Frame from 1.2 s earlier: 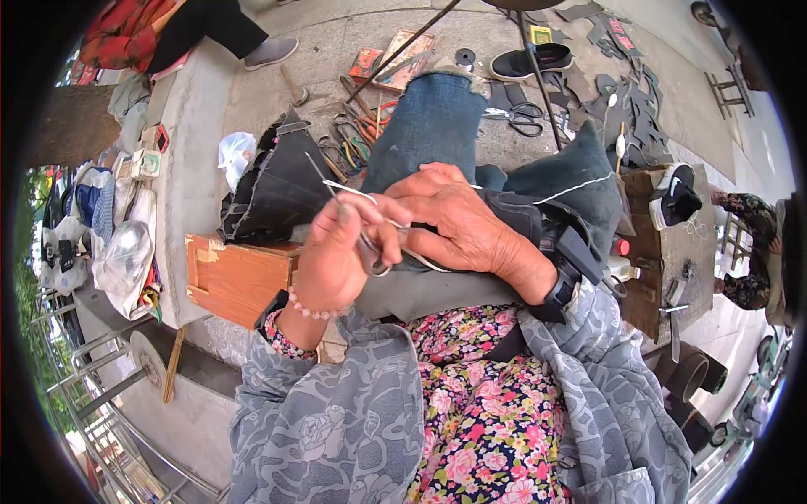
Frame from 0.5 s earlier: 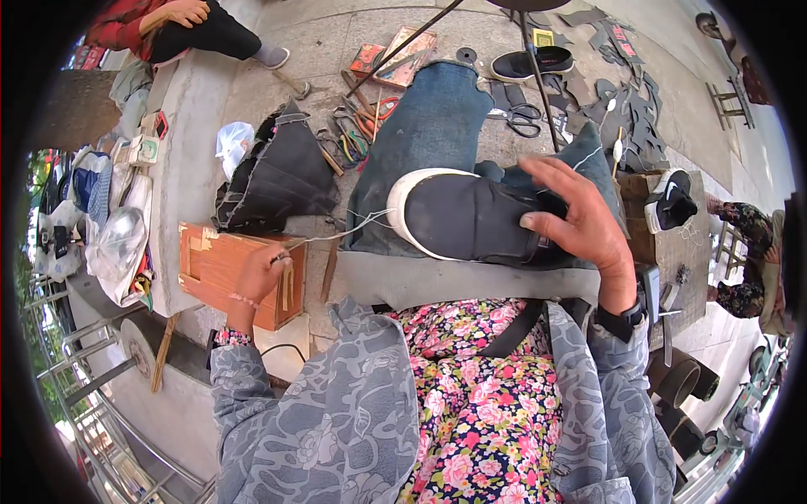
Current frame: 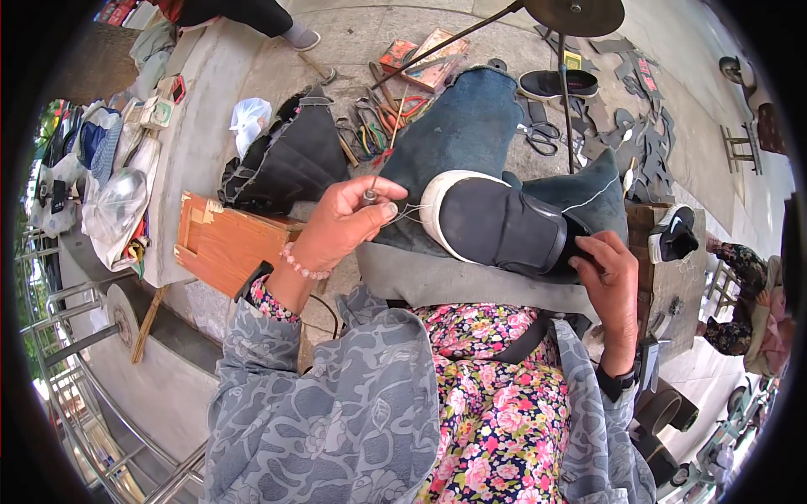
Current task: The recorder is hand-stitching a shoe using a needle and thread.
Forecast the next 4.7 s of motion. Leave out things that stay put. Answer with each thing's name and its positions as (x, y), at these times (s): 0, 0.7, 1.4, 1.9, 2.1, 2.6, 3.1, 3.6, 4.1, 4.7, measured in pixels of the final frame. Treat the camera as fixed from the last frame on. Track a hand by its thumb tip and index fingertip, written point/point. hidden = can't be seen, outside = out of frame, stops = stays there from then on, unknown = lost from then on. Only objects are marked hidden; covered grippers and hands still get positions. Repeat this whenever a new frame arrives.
metal stitching awl: (371, 193) (357, 199) (273, 212) (251, 198) (263, 186) (215, 218) (361, 215) (388, 221) (397, 227) (305, 199)
white thread: (403, 213) (399, 213) (362, 213) (351, 200) (353, 212) (337, 213) (406, 217) (594, 248) (507, 229) (383, 210)
left hand: (389, 211)/(398, 200) (380, 213)/(384, 205) (276, 191)/(285, 204) (262, 165)/(257, 176) (282, 169)/(275, 180) (233, 211)/(229, 216) (390, 223)/(406, 216) (439, 212)/(428, 172) (434, 198)/(424, 168) (318, 202)/(315, 192)
right hand: (579, 264)/(581, 237) (584, 227)/(585, 213) (631, 219)/(607, 216) (687, 285)/(677, 287) (702, 322)/(694, 322) (567, 275)/(560, 244) (581, 245)/(579, 241) (610, 233)/(594, 248) (611, 243)/(596, 270) (623, 265)/(620, 244)

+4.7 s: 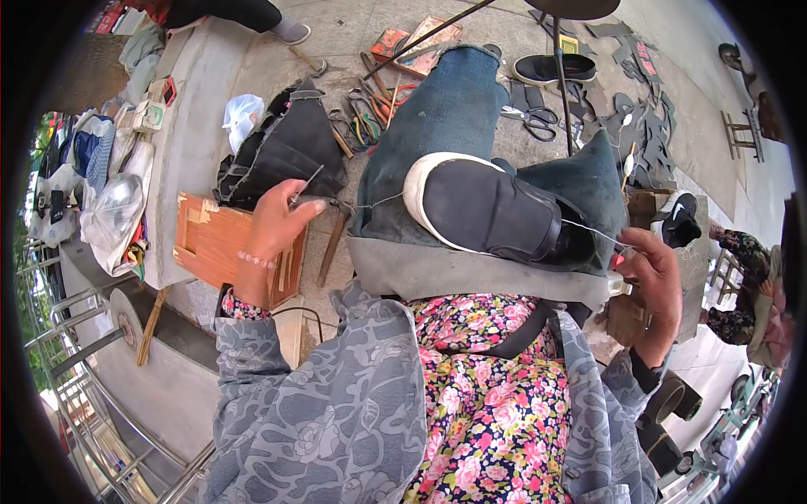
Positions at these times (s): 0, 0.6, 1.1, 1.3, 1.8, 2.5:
black shoe with white sole: (498, 212) (492, 225) (493, 229) (492, 230) (485, 242) (472, 250)
metal stitching awl: (298, 195) (388, 217) (389, 220) (389, 221) (402, 210) hidden
left hand: (310, 197)/(308, 187) (380, 223)/(407, 194) (386, 229)/(410, 198) (383, 234)/(408, 203) (346, 233)/(387, 213) (348, 219)/(399, 213)
right hand: (624, 255)/(622, 233) (450, 204)/(434, 154) (448, 208)/(435, 160) (449, 208)/(433, 160) (433, 224)/(412, 188) (429, 224)/(411, 188)

